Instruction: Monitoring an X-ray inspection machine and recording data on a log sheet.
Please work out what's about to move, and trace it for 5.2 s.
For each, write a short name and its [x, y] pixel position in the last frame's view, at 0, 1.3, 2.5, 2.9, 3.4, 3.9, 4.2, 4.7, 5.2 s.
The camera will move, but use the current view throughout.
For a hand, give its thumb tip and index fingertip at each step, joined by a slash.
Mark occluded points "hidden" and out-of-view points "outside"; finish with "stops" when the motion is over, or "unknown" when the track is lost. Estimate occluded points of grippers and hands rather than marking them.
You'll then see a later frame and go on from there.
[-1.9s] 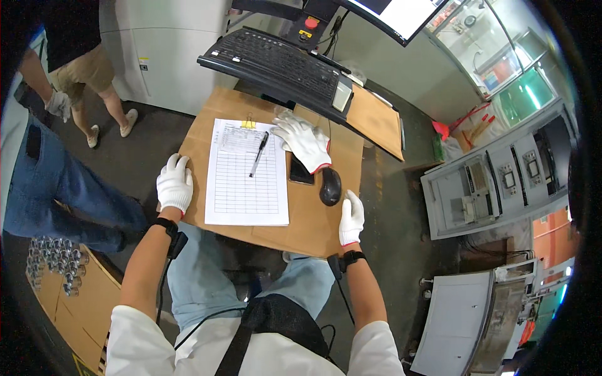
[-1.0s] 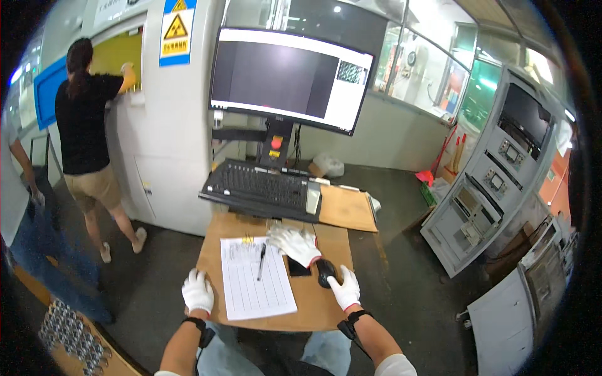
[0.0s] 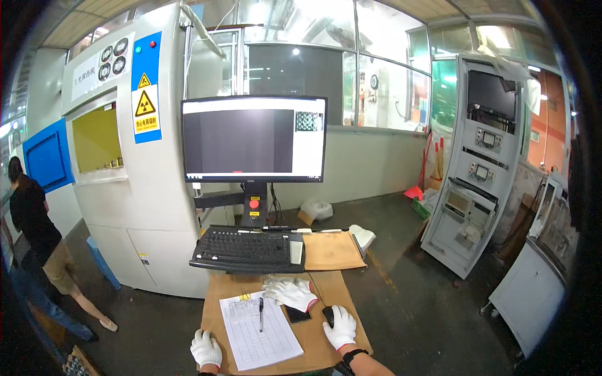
black computer mouse: [330, 317] [328, 311] [335, 305] [335, 305] [334, 305] [334, 304] [338, 304] stops
right hand: [325, 323]/[334, 306] [321, 318]/[333, 300] [327, 313]/[341, 295] [328, 313]/[341, 296] [327, 311]/[339, 295] [328, 310]/[338, 295] [331, 312]/[342, 295] [331, 304]/[341, 292] [331, 304]/[341, 290]

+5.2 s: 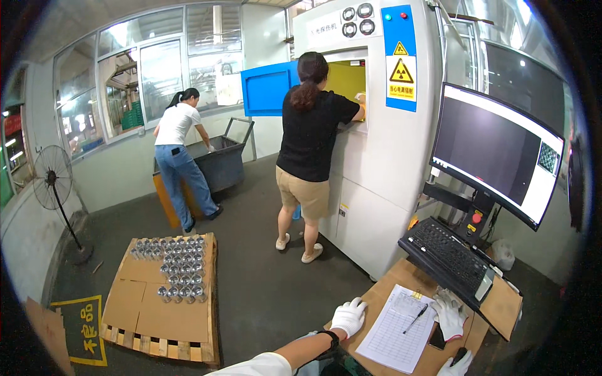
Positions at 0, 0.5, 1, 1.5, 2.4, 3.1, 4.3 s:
right hand: [454, 355]/[471, 349] [454, 355]/[469, 350] [454, 355]/[471, 350] [454, 354]/[470, 349] [453, 357]/[470, 350] [451, 359]/[467, 352] [445, 364]/[466, 354]

